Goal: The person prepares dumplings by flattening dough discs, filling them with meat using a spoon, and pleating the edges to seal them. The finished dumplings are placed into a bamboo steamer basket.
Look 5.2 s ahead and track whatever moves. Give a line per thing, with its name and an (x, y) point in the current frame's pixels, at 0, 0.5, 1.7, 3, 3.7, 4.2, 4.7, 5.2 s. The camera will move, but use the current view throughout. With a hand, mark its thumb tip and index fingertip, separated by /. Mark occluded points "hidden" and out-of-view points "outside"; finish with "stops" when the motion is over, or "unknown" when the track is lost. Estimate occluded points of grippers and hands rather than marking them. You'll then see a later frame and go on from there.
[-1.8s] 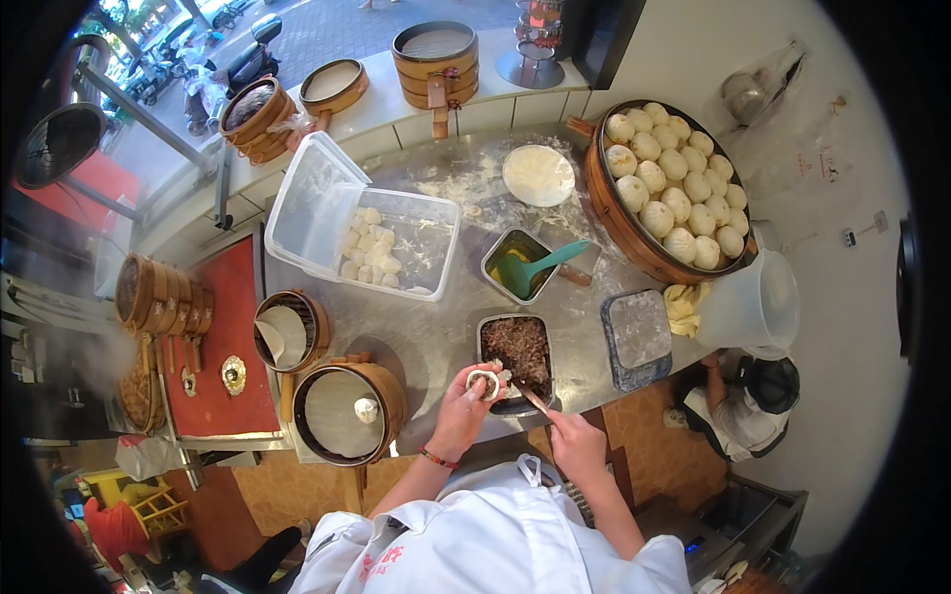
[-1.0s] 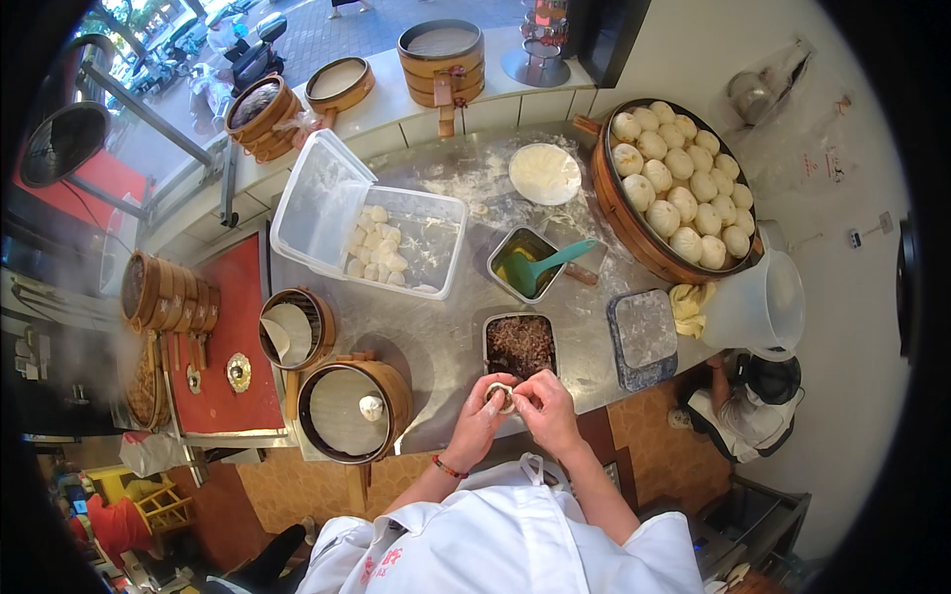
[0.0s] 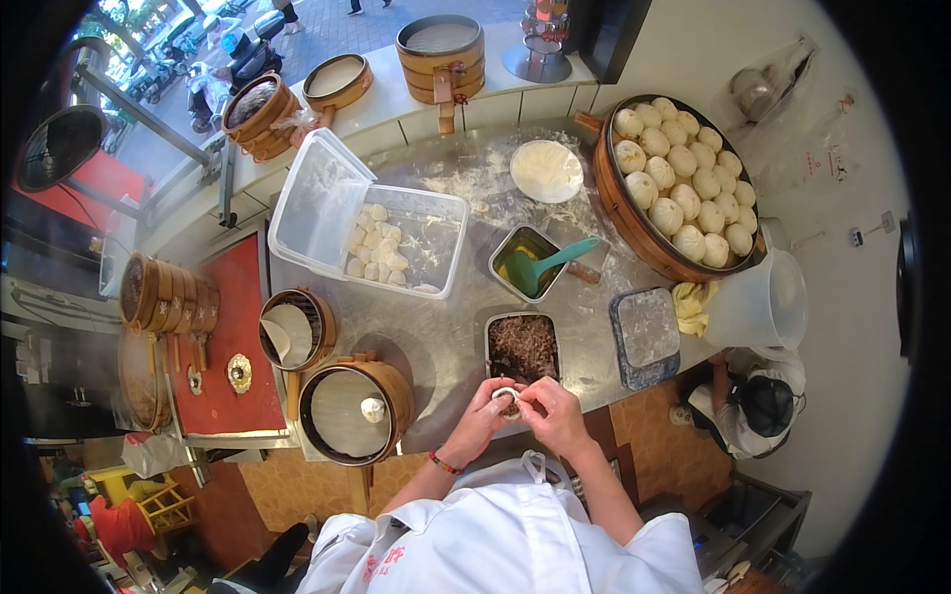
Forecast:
left hand: (508, 395)/(514, 378) (512, 401)/(519, 390) (518, 407)/(524, 392) (506, 392)/(512, 377) (505, 397)/(516, 385) (505, 392)/(511, 378) (501, 397)/(510, 378) (465, 378)/(504, 374)
right hand: (523, 405)/(524, 398) (522, 404)/(523, 398) (530, 406)/(532, 400) (521, 397)/(523, 394) (515, 401)/(517, 396) (518, 398)/(520, 393) (514, 401)/(514, 393) (502, 396)/(504, 394)

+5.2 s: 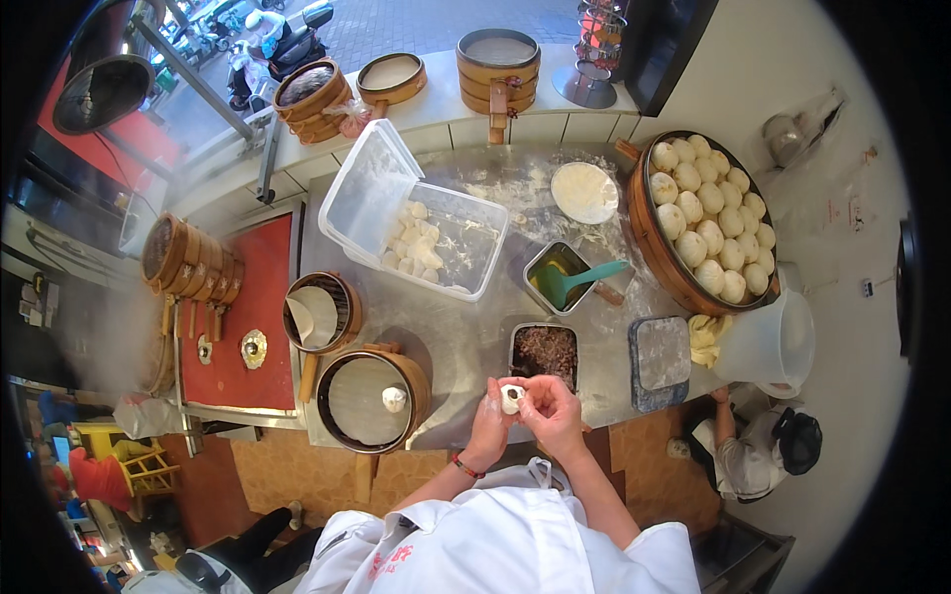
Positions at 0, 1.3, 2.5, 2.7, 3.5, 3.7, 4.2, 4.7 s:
white dumpling: (511, 398) (492, 410) (370, 377) stops
white dumpling: hidden hidden hidden hidden hidden hidden (452, 267) (474, 377)
left hand: (487, 379)/(524, 380) (474, 380)/(504, 405) (323, 450)/(341, 434) (329, 436)/(347, 423) (339, 406)/(357, 395) (351, 398)/(369, 389) (382, 388)/(396, 380) (451, 356)/(483, 350)
right hand: (522, 400)/(524, 398) (506, 413)/(506, 407) (382, 373)/(379, 369) (383, 376)/(375, 374) (446, 260)/(425, 259) (459, 270)/(441, 264) (462, 268)/(452, 255) (482, 374)/(475, 358)

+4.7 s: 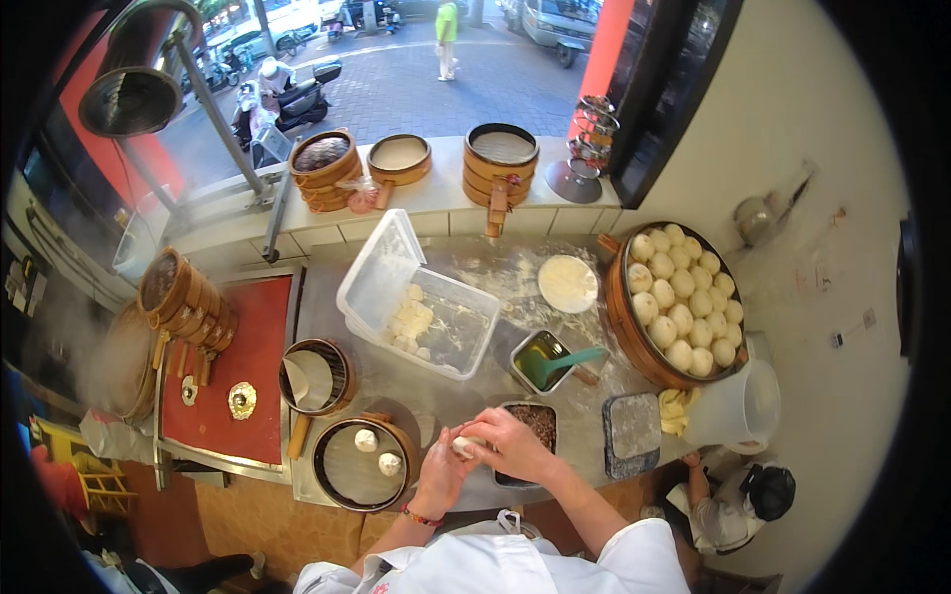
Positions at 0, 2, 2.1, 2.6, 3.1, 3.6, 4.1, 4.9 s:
white dumpling: (464, 447) (475, 483) (477, 484) (474, 483) (477, 479) (509, 464) (504, 460) (465, 480)
left hand: (443, 428)/(472, 424) (478, 477)/(485, 473) (478, 477)/(485, 473) (478, 477)/(484, 474) (474, 466)/(487, 471) (502, 449)/(519, 454) (502, 451)/(512, 447) (469, 475)/(474, 467)
right hand: (472, 444)/(466, 430) (557, 504)/(549, 477) (556, 503)/(548, 478) (538, 489)/(530, 483) (552, 499)/(543, 488) (533, 514)/(533, 492) (542, 513)/(541, 497) (541, 491)/(531, 481)

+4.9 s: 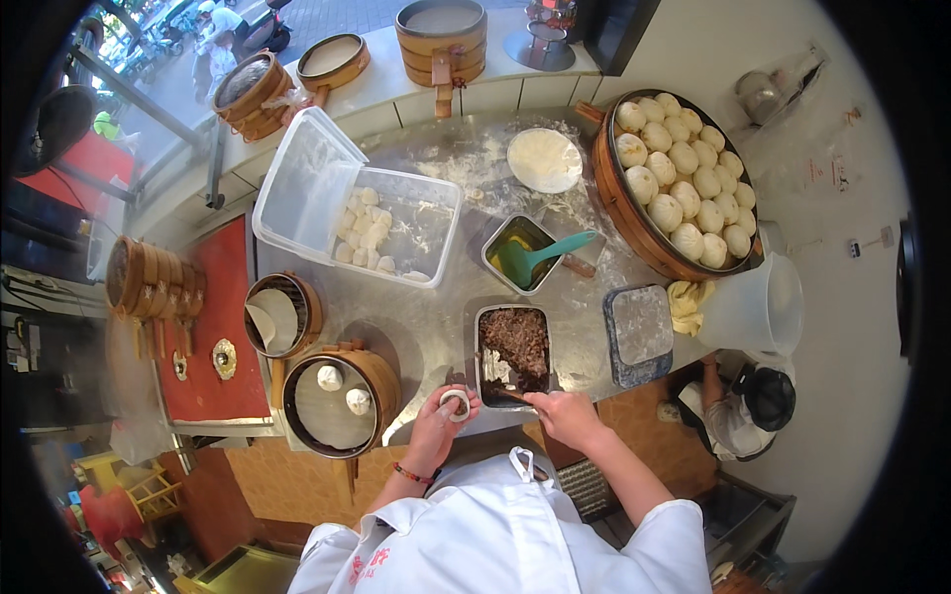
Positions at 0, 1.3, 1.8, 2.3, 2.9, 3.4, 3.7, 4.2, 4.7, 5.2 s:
white dumpling: (453, 404) (473, 384) (451, 400) (454, 410) (472, 397) (489, 371) (480, 366) (475, 369) (478, 380) (482, 384)
wooden filling spoon: (514, 395) (502, 407) (520, 400) (524, 398) (525, 399) (512, 394) (524, 405) (527, 407) (518, 392) (519, 415)
left hand: (456, 398)/(462, 388) (474, 377)/(480, 364) (458, 398)/(459, 383) (458, 404)/(461, 392) (458, 383)/(475, 378) (482, 360)/(493, 353) (470, 357)/(481, 348) (473, 362)/(480, 350) (480, 376)/(484, 360) (486, 383)/(488, 365)
right hand: (541, 409)/(529, 398) (526, 443)/(523, 424) (541, 408)/(536, 403) (546, 401)/(540, 397) (552, 415)/(544, 406) (534, 432)/(527, 411) (543, 434)/(541, 417) (553, 431)/(544, 425) (526, 402)/(531, 390) (499, 386)/(503, 382)

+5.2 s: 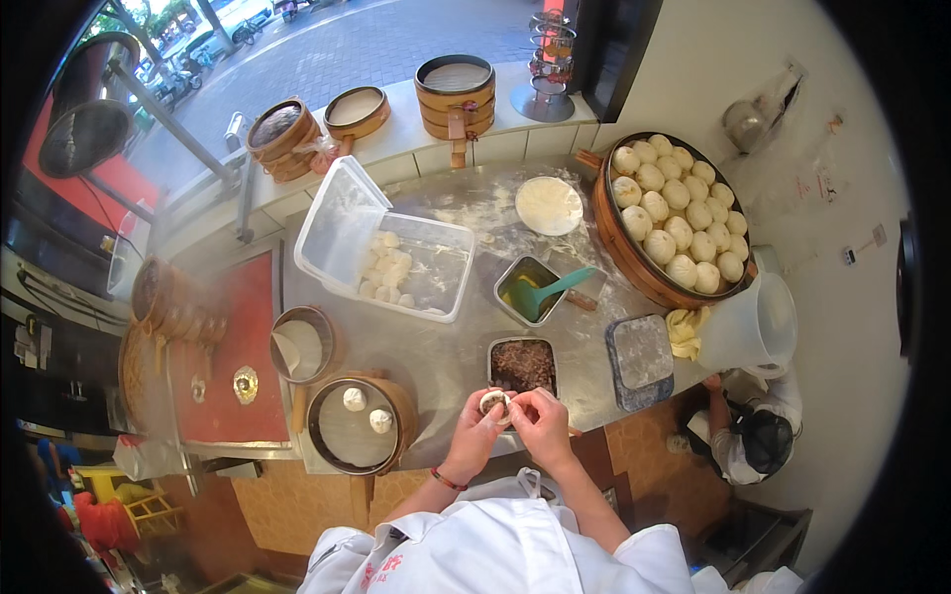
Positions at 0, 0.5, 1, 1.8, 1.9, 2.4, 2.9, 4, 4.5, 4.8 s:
wooden filling spoon: (527, 432) (524, 453) stops

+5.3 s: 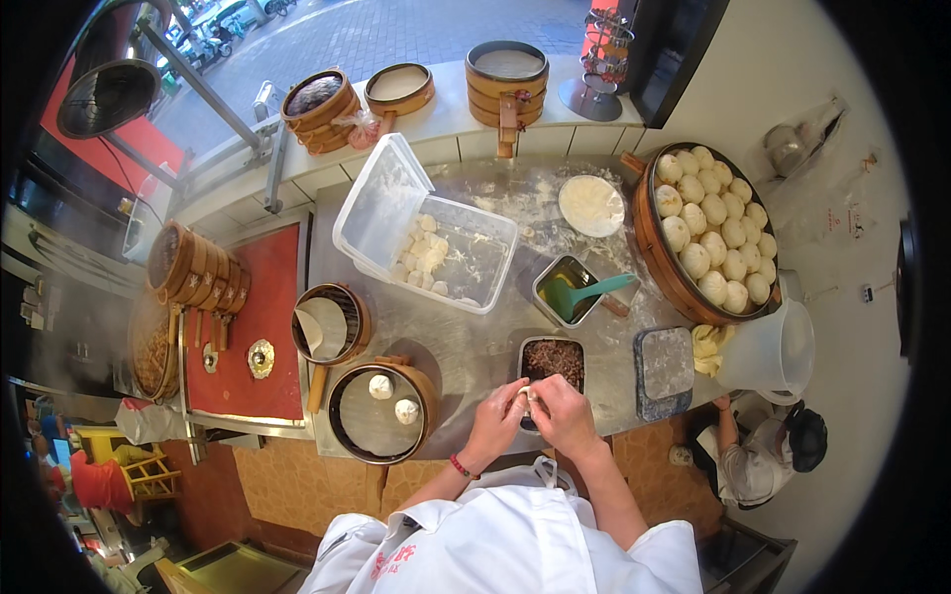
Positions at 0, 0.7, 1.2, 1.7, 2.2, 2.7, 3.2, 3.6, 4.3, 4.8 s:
white dumpling: (526, 398) (505, 402) (504, 411) (496, 406) (488, 416) (440, 433) (396, 440) stops
left hand: (522, 399)/(524, 381) (481, 377)/(517, 390) (481, 380)/(510, 406) (479, 386)/(510, 398) (469, 382)/(505, 406) (403, 419)/(431, 411) (331, 455)/(339, 444) (344, 438)/(345, 427) (340, 429)/(335, 421) (343, 438)/(341, 429)
right hand: (534, 400)/(536, 396) (516, 407)/(520, 403) (510, 414)/(515, 414) (508, 412)/(508, 405) (503, 417)/(504, 414) (453, 437)/(453, 434) (407, 441)/(405, 438) (420, 391)/(408, 380) (455, 263)/(455, 248) (469, 266)/(465, 252)

